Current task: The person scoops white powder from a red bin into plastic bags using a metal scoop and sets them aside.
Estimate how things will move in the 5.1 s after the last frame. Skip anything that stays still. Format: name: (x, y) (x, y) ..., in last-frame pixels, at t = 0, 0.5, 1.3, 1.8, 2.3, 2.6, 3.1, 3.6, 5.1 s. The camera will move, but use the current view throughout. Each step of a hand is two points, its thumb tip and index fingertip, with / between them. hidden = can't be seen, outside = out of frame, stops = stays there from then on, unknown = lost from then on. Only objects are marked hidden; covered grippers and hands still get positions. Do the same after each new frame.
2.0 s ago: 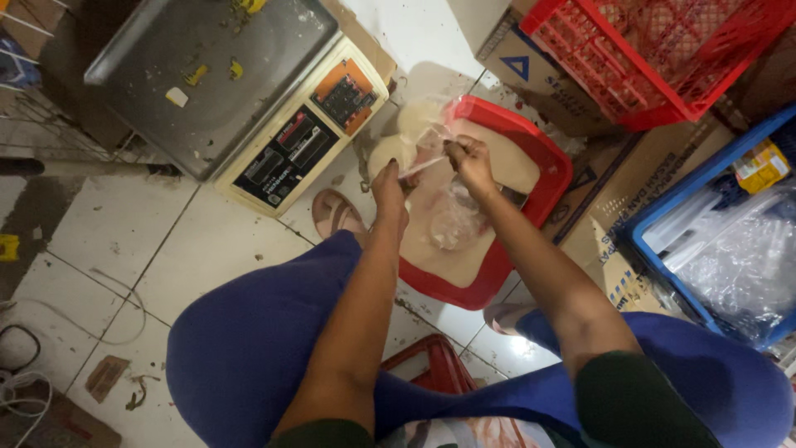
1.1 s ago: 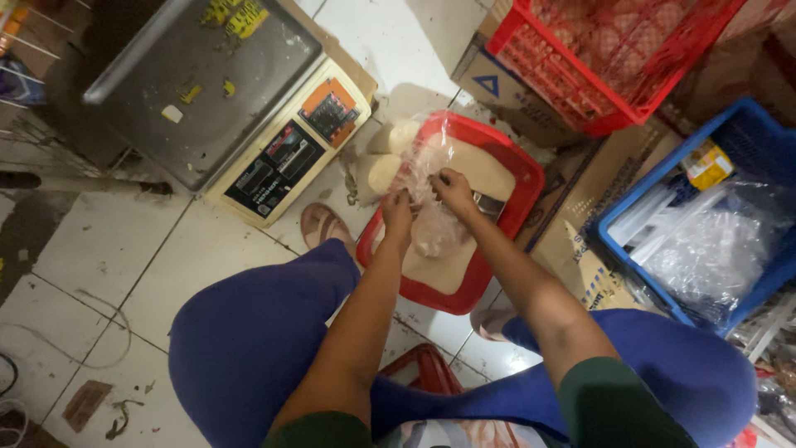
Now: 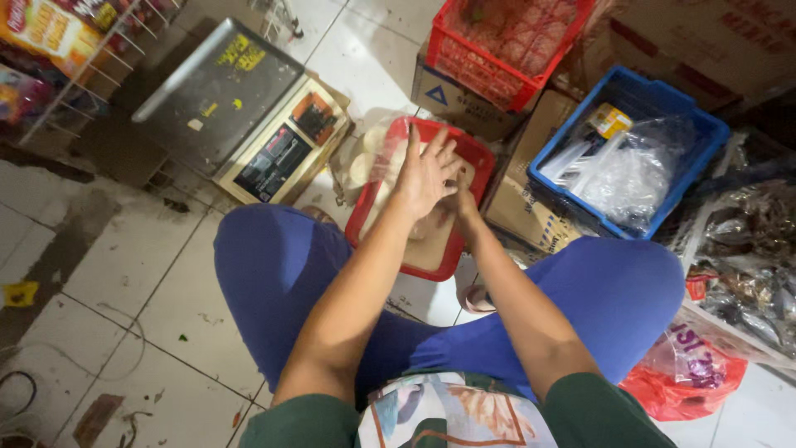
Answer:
metal scoop: (429, 189) (429, 189) (429, 189) (429, 189) (429, 189) (429, 189) (429, 189) (415, 211) (416, 182)
clear plastic bag: (429, 224) (429, 224) (429, 224) (429, 224) (429, 224) (402, 203) (405, 189) (412, 179) (405, 173)
left hand: (422, 138)/(445, 140) (437, 149)/(457, 156) (450, 220)/(427, 203) (422, 245)/(402, 227) (402, 235)/(394, 233) (400, 243)/(395, 247) (389, 228)/(389, 229) (395, 221)/(393, 227) (393, 218)/(386, 223)
right hand: (458, 165)/(441, 169) (449, 179)/(448, 152) (436, 244)/(439, 224) (420, 257)/(423, 229) (430, 224)/(423, 221) (404, 223)/(411, 200) (410, 227)/(405, 227) (424, 222)/(432, 223) (432, 195)/(430, 199)

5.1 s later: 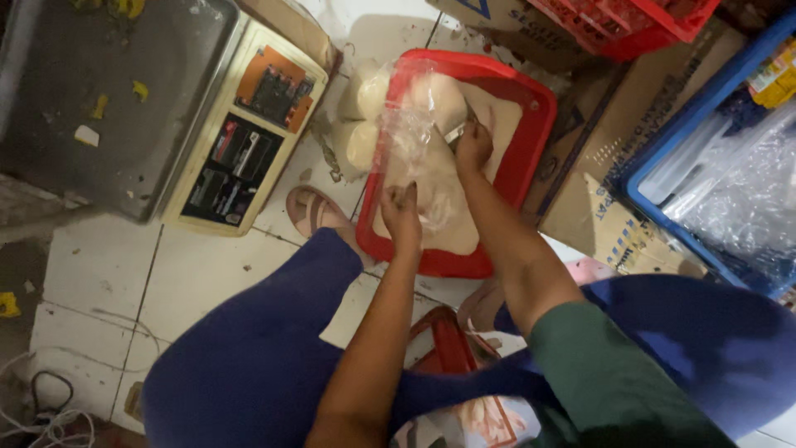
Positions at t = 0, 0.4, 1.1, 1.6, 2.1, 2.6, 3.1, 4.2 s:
metal scoop: (449, 112) (453, 121) (570, 295) (523, 394) (497, 405) (487, 403) (536, 316) (432, 115)
clear plastic bag: (430, 199) (425, 223) (441, 404) (439, 395) (453, 422) outside (418, 433) (275, 353)
left hand: (412, 186)/(403, 187) (409, 162)/(409, 172) (428, 206)/(431, 191) (419, 214)/(424, 204) (454, 236)/(465, 225) (457, 244)/(473, 235) (411, 221)/(421, 216) (319, 163)/(336, 160)
right hand: (472, 119)/(469, 122) (489, 102)/(479, 111) (620, 238)/(629, 233) (549, 313)/(578, 292) (512, 321)/(541, 308) (502, 315)/(505, 315) (582, 264)/(604, 250) (443, 133)/(443, 130)

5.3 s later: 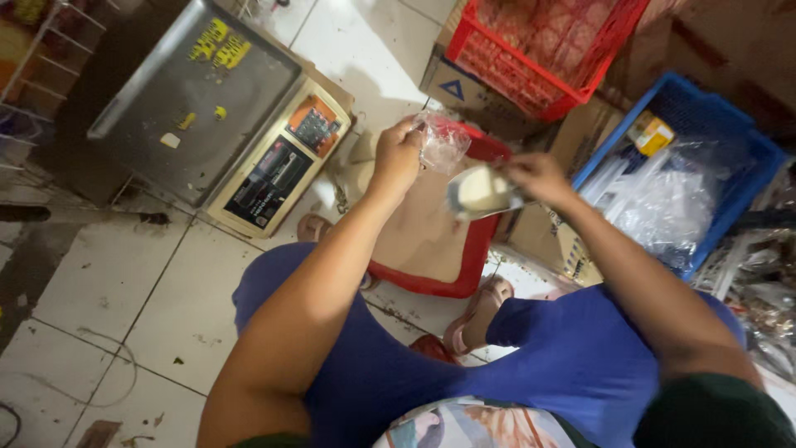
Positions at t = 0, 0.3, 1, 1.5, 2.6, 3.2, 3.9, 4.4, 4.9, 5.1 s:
metal scoop: (483, 192) (517, 150) (495, 146) (502, 146) (431, 246) (415, 256) (537, 173) (508, 177) (517, 174) (526, 165)
clear plastic bag: (440, 144) (446, 144) (470, 160) (449, 150) (438, 137) (440, 143) (463, 161) (457, 205) (466, 212) (465, 209)
left hand: (419, 133)/(429, 122) (439, 136)/(446, 137) (466, 134)/(479, 140) (439, 128)/(450, 132) (418, 126)/(428, 117) (425, 130)/(432, 127) (461, 136)/(469, 141) (471, 157)/(484, 155) (494, 157)/(505, 158) (493, 156)/(501, 157)
right hand: (509, 172)/(502, 169) (551, 138)/(570, 148) (507, 147)/(523, 148) (549, 130)/(543, 139) (437, 245)/(434, 237) (412, 238)/(417, 242) (581, 163)/(576, 170) (537, 172)/(551, 164) (533, 162)/(552, 150) (534, 150)/(546, 138)

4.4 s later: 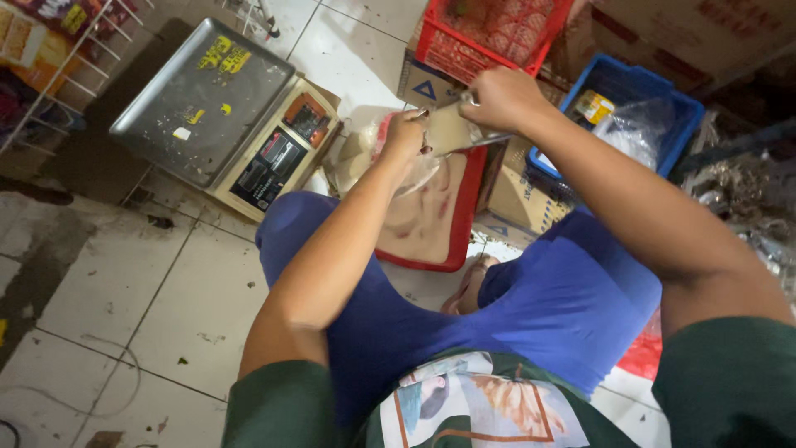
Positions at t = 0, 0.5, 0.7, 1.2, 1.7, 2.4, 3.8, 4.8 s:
metal scoop: (453, 128) (459, 123) (464, 115) (469, 131) (424, 233) (424, 233) (424, 233) (405, 226)
clear plastic bag: (418, 164) (426, 168) (425, 165) (427, 143) (427, 149) (426, 148) (440, 138) (388, 106)
left hand: (423, 122)/(434, 119) (440, 117)/(450, 118) (440, 118)/(447, 119) (427, 123)/(433, 117) (421, 122)/(430, 124) (400, 134)/(404, 137) (405, 122)/(410, 119) (357, 88)/(364, 94)
right hand: (469, 111)/(480, 106) (465, 102)/(478, 94) (464, 93)/(472, 84) (491, 133)/(498, 131) (446, 170)/(448, 170) (461, 127)/(462, 124) (479, 115)/(474, 114) (412, 227)/(417, 234)

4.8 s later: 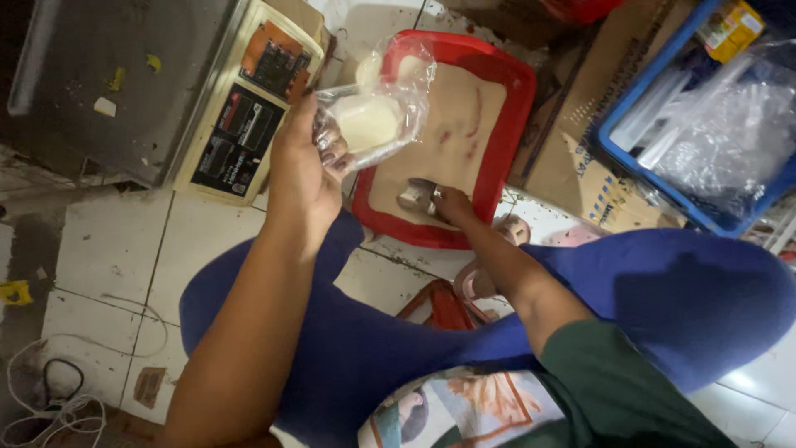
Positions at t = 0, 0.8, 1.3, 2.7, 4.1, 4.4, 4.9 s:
metal scoop: (422, 198) (415, 181) (406, 200) (421, 36) (465, 151) (456, 143) (386, 199)
clear plastic bag: (371, 124) (385, 129) (390, 138) hidden (382, 133) (361, 115) (336, 106)
left hand: (311, 93)/(325, 105) (318, 86)/(337, 103) (350, 94)/(366, 100) (506, 98)/(514, 97) (332, 106)/(343, 91) (302, 93)/(317, 70) (266, 82)/(288, 69)
right hand: (432, 197)/(438, 201) (408, 192)/(412, 190) (410, 172)/(414, 184) (483, 210)/(489, 207) (497, 160)/(499, 151) (457, 156)/(456, 136) (392, 207)/(398, 203)

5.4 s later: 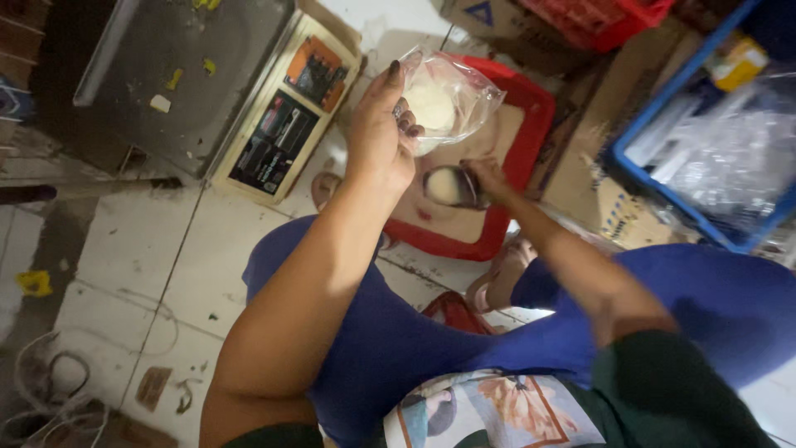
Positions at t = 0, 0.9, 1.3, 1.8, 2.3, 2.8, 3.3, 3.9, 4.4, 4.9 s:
metal scoop: (450, 187) (462, 209) (454, 199) (454, 199) (454, 199) (454, 199) (454, 199) (454, 199) (436, 193) (449, 199)
clear plastic bag: (442, 102) (423, 112) (424, 107) (492, 198) (484, 42) (467, 33) (470, 40) (491, 38) stops
left hand: (395, 72)/(410, 64) (370, 46)/(379, 48) (393, 52)/(394, 49) (496, 128)/(498, 131) (414, 80)/(415, 65) (404, 95)/(407, 91) (396, 92)/(401, 90) (392, 91)/(395, 82) (404, 93)/(409, 93) (427, 106)/(414, 122)
right hand: (465, 164)/(461, 173) (468, 214)/(475, 205) (474, 168)/(482, 128) (496, 168)/(483, 157) (495, 30)/(480, 20) (487, 24)/(484, 13) (488, 49)/(483, 34) (456, 122)/(463, 109) (446, 187)/(458, 187) (455, 210)/(458, 193)

